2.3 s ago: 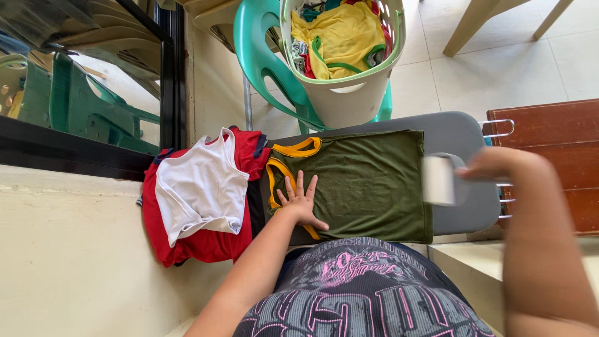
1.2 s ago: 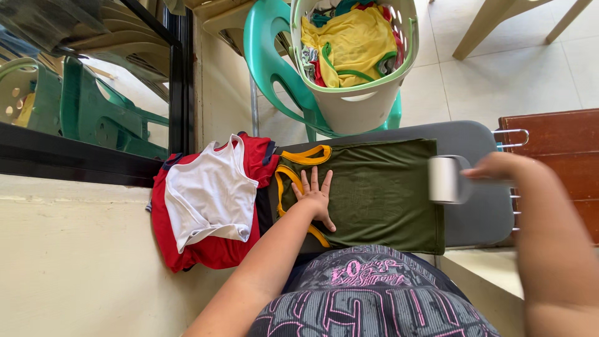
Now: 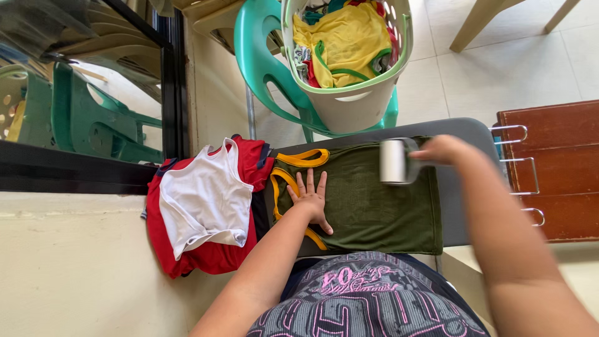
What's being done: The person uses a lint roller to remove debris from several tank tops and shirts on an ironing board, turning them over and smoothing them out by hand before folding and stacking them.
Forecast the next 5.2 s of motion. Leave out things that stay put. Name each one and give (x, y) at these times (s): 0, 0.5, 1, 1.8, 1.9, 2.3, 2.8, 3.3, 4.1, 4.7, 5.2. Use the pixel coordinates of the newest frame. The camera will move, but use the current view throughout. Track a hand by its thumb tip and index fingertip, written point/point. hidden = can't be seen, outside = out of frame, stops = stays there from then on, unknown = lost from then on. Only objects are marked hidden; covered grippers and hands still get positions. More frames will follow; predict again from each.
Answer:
white lint roller with gray handle: (401, 160) (345, 175) (357, 190) (359, 212) (406, 210) (430, 150) (414, 120) (365, 211) (448, 211) (418, 206) (363, 200)
left hand: (331, 234)/(322, 172) (331, 233)/(322, 171) (331, 233)/(323, 170) (331, 232)/(323, 169) (332, 231)/(323, 169) (335, 230)/(326, 167) (323, 169)/(314, 148) (335, 239)/(329, 180) (333, 240)/(327, 176) (332, 239)/(327, 177) (338, 237)/(325, 177)
right hand: (412, 158)/(422, 159) (357, 176)/(365, 174) (374, 186)/(379, 186) (371, 209)/(376, 211) (422, 207)/(429, 209) (439, 173)/(451, 172) (420, 146)/(432, 138) (381, 212)/(385, 213) (465, 207)/(472, 211) (432, 202)/(444, 208) (376, 194)/(379, 196)

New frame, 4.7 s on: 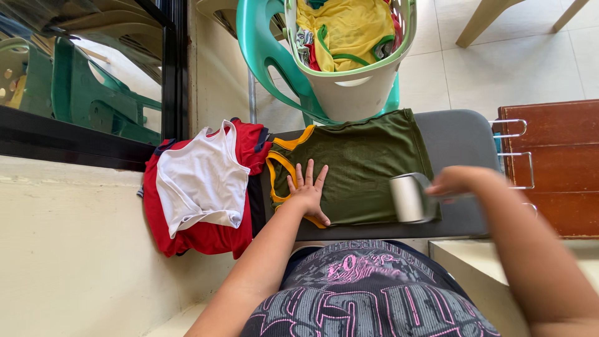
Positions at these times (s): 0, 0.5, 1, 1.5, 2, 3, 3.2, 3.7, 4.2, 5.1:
white lint roller with gray handle: (414, 198) (359, 190) (337, 176) (406, 162) (454, 160) (347, 141) (426, 155) (354, 178) (348, 199) (494, 167)
left hand: (327, 226)/(324, 165) (333, 224)/(323, 165) (333, 223)/(320, 165) (334, 220)/(318, 164) (335, 220)/(319, 163) (335, 222)/(318, 164) (336, 222)/(318, 164) (335, 223)/(319, 164) (334, 222)/(321, 162) (326, 177)/(324, 161)
right hand: (428, 194)/(439, 200) (373, 184)/(376, 186) (351, 174)/(354, 173) (420, 157)/(429, 163) (457, 154)/(473, 160) (362, 144)/(367, 145) (443, 155)/(452, 163) (363, 175)/(371, 178) (359, 191)/(364, 190) (385, 238)/(383, 213)

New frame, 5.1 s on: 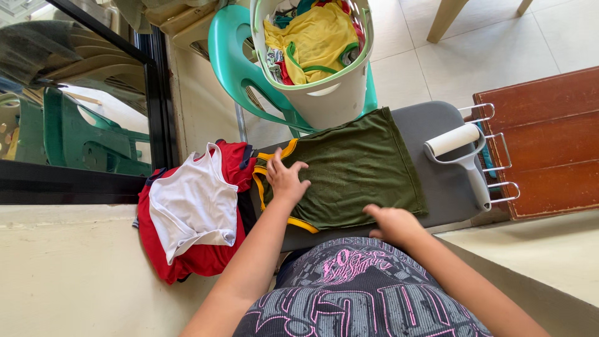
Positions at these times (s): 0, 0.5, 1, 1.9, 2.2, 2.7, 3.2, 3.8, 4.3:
olive green tank top with yellow trim: (344, 176) (337, 161) (313, 178) (300, 192) (322, 218) (322, 122) (329, 170) (339, 185) (339, 189)
left hand: (309, 185)/(305, 169) (282, 162)/(285, 158) (319, 219)/(326, 214) (324, 212)/(316, 201) (281, 239)/(282, 230) (240, 181)/(246, 174) (272, 222)/(274, 215) (330, 244)/(334, 222) (329, 214)/(328, 200)
right hand: (373, 236)/(368, 212) (401, 151)/(404, 149) (333, 209)/(332, 198) (325, 214)/(326, 189) (372, 231)/(360, 213) (413, 136)/(411, 129) (404, 194)/(407, 176) (423, 207)/(424, 182) (462, 159)/(481, 166)

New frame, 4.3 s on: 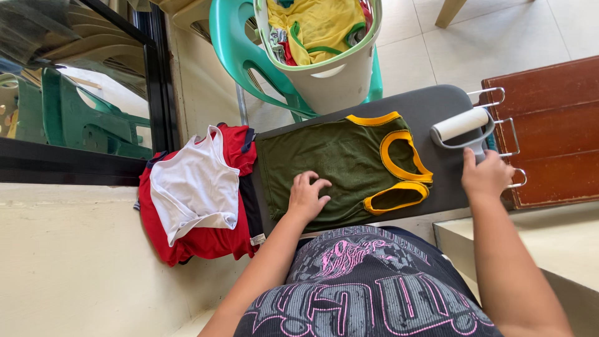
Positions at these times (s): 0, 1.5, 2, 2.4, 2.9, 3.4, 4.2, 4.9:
white lint roller with gray handle: (465, 132) (381, 168) (441, 145) (330, 162) (333, 145) (426, 125) (335, 156) (323, 186)
left hand: (329, 201)/(328, 187) (324, 223)/(311, 167) (320, 218)/(298, 163) stops
right hand: (465, 147)/(484, 154) (406, 163)/(419, 169) (454, 140)/(470, 136) (343, 158)/(355, 158) (351, 142)/(363, 149) (442, 118)/(460, 121) (350, 156)/(364, 155) (339, 183)/(352, 183)

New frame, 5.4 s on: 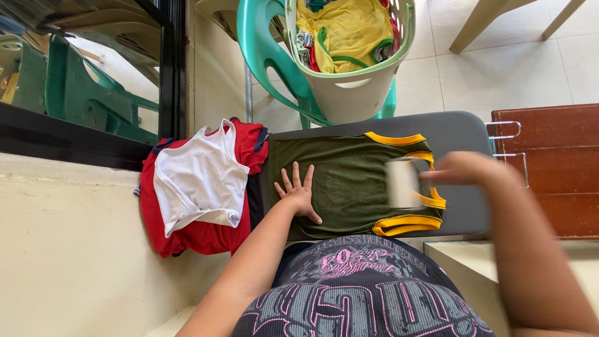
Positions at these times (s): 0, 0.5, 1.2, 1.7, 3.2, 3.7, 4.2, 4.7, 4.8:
white lint roller with gray handle: (408, 183) (459, 202) (465, 157) (465, 157) (388, 176) (474, 169) (418, 165) (355, 157) (400, 158)
olive green tank top with yellow trim: (352, 185) (352, 185) (353, 183) (354, 204) (350, 184) stops
left hand: (320, 224)/(309, 165) (318, 222)/(307, 167) (282, 224)/(282, 215) (225, 200)/(227, 193) (325, 234)/(315, 171) stops
right hand: (425, 180)/(440, 183) (475, 198)/(487, 204) (439, 215)/(432, 208) (458, 174)/(446, 166) (409, 175)/(429, 182) (476, 162)/(496, 161) (432, 164)/(446, 161) (366, 156)/(382, 157) (412, 157)/(433, 159)

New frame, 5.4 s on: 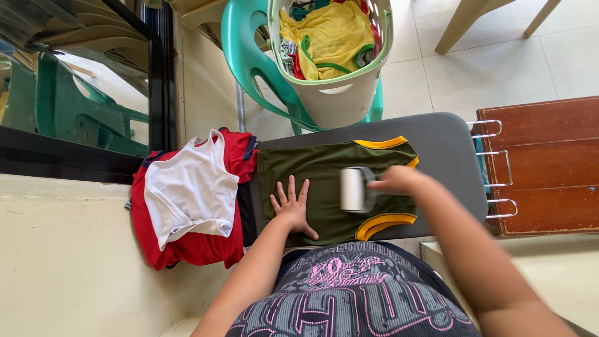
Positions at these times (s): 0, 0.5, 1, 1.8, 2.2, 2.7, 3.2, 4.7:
white lint roller with gray handle: (358, 189) (333, 212) (385, 183) (323, 181) (450, 168) (284, 221) (291, 166) (436, 157)
olive green tank top with yellow trim: (337, 191) (337, 191) (337, 191) (337, 191) (337, 191) (332, 178) (334, 178) (340, 178)
left hand: (316, 240)/(305, 179) (315, 240)/(305, 179) (316, 239)/(305, 179) (315, 238)/(304, 178) (317, 230)/(305, 178) (271, 218)/(270, 216) (263, 209)/(260, 210) (288, 207)/(299, 200)
right hand: (368, 186)/(385, 187) (346, 208)/(359, 205) (398, 180)/(412, 179) (336, 182)/(345, 179) (460, 165)/(479, 159) (293, 218)/(304, 215) (302, 190)/(303, 176) (418, 185)/(422, 183)

